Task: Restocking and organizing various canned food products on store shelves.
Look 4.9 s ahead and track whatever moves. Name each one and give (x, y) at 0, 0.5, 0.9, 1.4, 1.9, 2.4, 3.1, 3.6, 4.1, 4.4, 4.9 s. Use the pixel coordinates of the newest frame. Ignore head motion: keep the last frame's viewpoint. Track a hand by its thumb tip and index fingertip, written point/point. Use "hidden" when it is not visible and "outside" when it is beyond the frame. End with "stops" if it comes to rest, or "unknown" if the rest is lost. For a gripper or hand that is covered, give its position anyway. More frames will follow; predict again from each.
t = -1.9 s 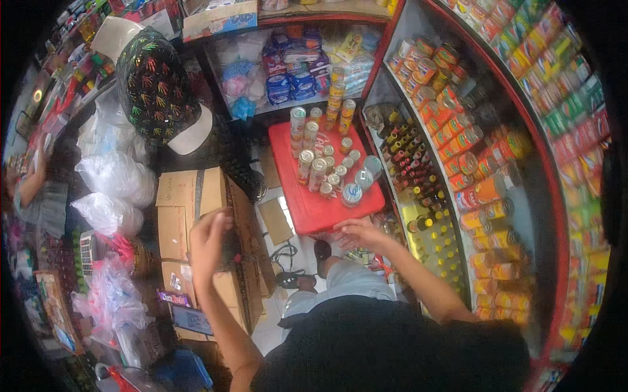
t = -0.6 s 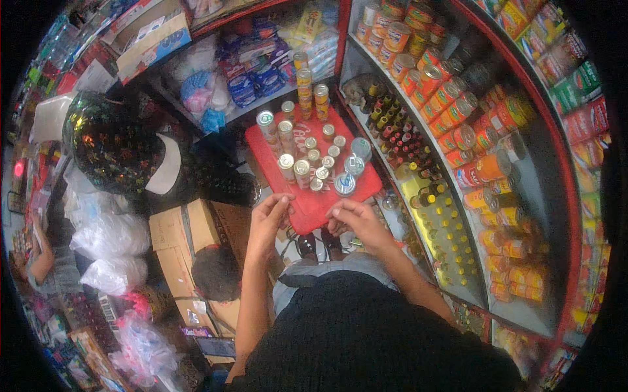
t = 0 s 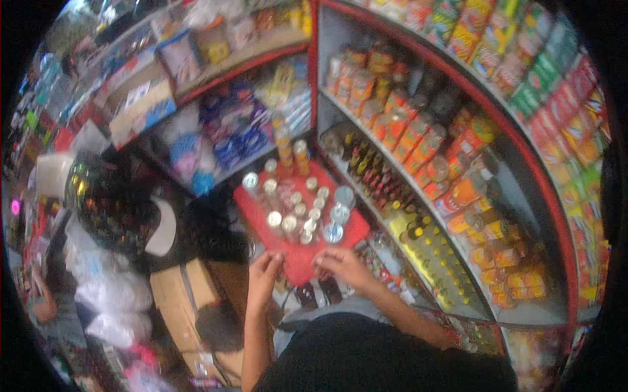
left hand: (280, 257)/(285, 256) (326, 246)/(332, 245) (338, 252)/(345, 252) (310, 257)/(316, 258) (310, 232)/(313, 230) (315, 195)/(309, 188) (312, 212)/(311, 207) (312, 230)/(308, 223) (310, 235)/(309, 231) (313, 232)/(312, 228) (322, 227)/(322, 222)
right hand: (318, 259)/(313, 264) (343, 254)/(336, 259) (357, 259)/(349, 263) (327, 256)/(320, 262) (317, 232)/(314, 233) (315, 199)/(312, 192) (314, 216)/(310, 207) (315, 229)/(313, 220) (314, 237)/(312, 233) (316, 234)/(314, 230) (324, 231)/(322, 227)

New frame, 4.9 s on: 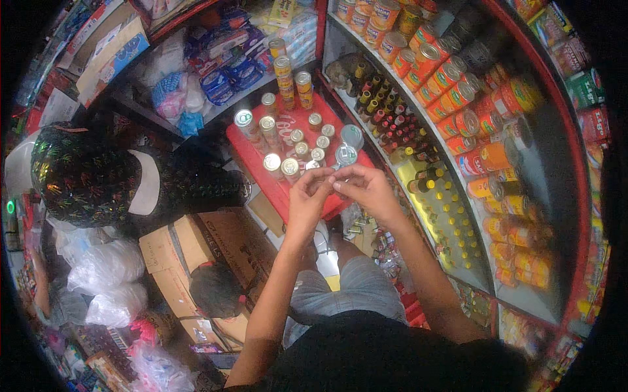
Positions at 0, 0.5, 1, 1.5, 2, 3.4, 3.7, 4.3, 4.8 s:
left hand: (333, 179)/(333, 172) (319, 197)/(322, 192) (359, 246)/(361, 233) (408, 290)/(405, 269) (473, 240)/(476, 216) unknown
right hand: (336, 185)/(333, 178) (331, 206)/(326, 198) (417, 248)/(408, 237) (438, 290)/(431, 273) (481, 233)/(485, 210) unknown

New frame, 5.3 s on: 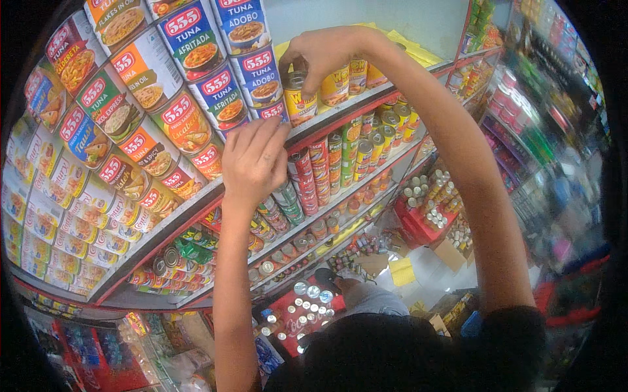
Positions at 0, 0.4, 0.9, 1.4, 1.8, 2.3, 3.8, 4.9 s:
yellow pull-tab can: (334, 86) (328, 80) (282, 68) (283, 73) (284, 68) stops
yellow pull-tab can: (356, 76) (356, 76) (356, 76) (356, 76) (352, 70) (298, 54) (270, 55) (270, 55)
left hand: (273, 144)/(286, 123) (290, 142)/(306, 114) (299, 147)/(309, 116) (298, 147)/(310, 116) (300, 143)/(311, 112) (296, 147)/(309, 115) (306, 142)/(317, 107) (304, 136)/(315, 110)
right hand: (312, 98)/(289, 77) (348, 79)/(316, 62) (291, 78)/(270, 73) (278, 72)/(267, 75) (362, 67)/(337, 54) (300, 52)/(288, 45) (284, 43)/(279, 48) (391, 65)/(373, 43)

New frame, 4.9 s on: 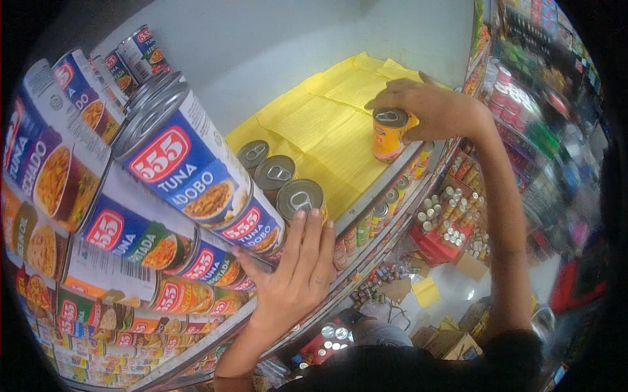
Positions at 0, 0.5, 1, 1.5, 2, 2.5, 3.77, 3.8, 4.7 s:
yellow-orange pull-tab can: (389, 134) (274, 96) (229, 148) (228, 149) (235, 141) stops
yellow-orange pull-tab can: (410, 124) (410, 124) (410, 124) (410, 124) (410, 124) (312, 91) (219, 139) (219, 137) hidden
left hand: (314, 255)/(322, 225) (314, 267)/(318, 240) (318, 269)/(320, 244) (315, 269)/(320, 243) (320, 263)/(317, 240) (313, 267)/(318, 242) (310, 273)/(316, 251) (310, 271)/(316, 250) (318, 255)/(321, 239)
right hand: (403, 130)/(377, 103) (274, 104)/(265, 85) (235, 159)/(223, 140) (218, 154)/(221, 153) (383, 105)/(359, 84) (299, 89)/(312, 78) (219, 137)/(227, 138) (218, 136)/(228, 137) (364, 208)/(356, 192)

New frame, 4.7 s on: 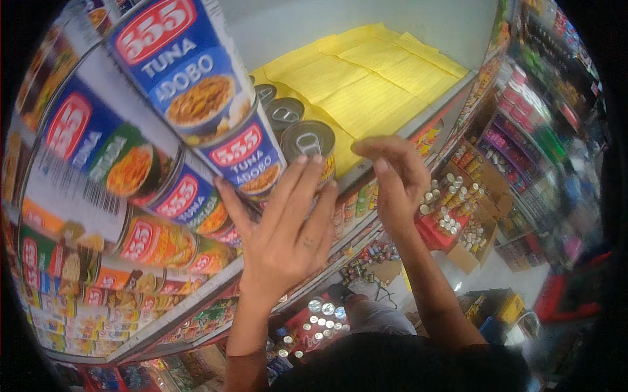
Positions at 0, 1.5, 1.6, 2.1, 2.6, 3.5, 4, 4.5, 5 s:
left hand: (320, 209)/(325, 190) (353, 359)/(348, 345) (351, 358)/(347, 345) (340, 334)/(332, 329) (389, 343)/(381, 343) (381, 364)/(375, 363) (338, 351)/(330, 352) (309, 333)/(303, 338) (301, 329)/(294, 335)
right hand: (375, 163)/(367, 144) (387, 352)/(379, 349) (381, 351)/(372, 348) (352, 309)/(345, 307) (380, 316)/(374, 319) (381, 346)/(377, 349) (334, 343)/(329, 344) (294, 338)/(283, 339) (286, 336)/(276, 339)

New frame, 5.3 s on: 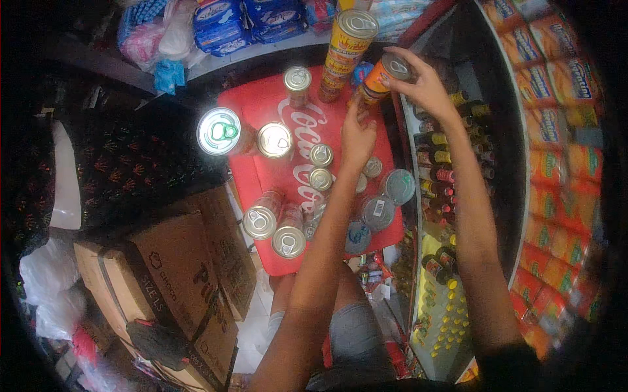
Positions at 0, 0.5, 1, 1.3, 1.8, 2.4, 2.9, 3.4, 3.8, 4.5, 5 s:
yellow can with food picture: (387, 75) (386, 125) (388, 142) (380, 177) (364, 196) (395, 220) (369, 207) (310, 174) (314, 174) (376, 127) (330, 113)
yellow-orange can with dark label band: (367, 95) (366, 96) (366, 96) (366, 96) (371, 92) (389, 219) hidden hidden hidden hidden hidden
left hand: (373, 124)/(359, 96) (384, 136)/(372, 112) (392, 158)/(375, 125) (391, 191)/(372, 166) (384, 209)/(362, 185) (404, 222)/(379, 183) (385, 224)/(361, 181) (349, 214)/(328, 152) (348, 211)/(316, 155) (375, 157)/(363, 102) (336, 127)/(338, 97)
right hand: (388, 82)/(390, 54) (398, 97)/(399, 112) (394, 126)/(393, 115) (381, 169)/(378, 152) (365, 96)/(383, 77) (370, 224)/(388, 193) (353, 226)/(375, 191) (332, 223)/(357, 174) (356, 99)/(366, 79) (339, 160)/(351, 132) (329, 121)/(320, 110)

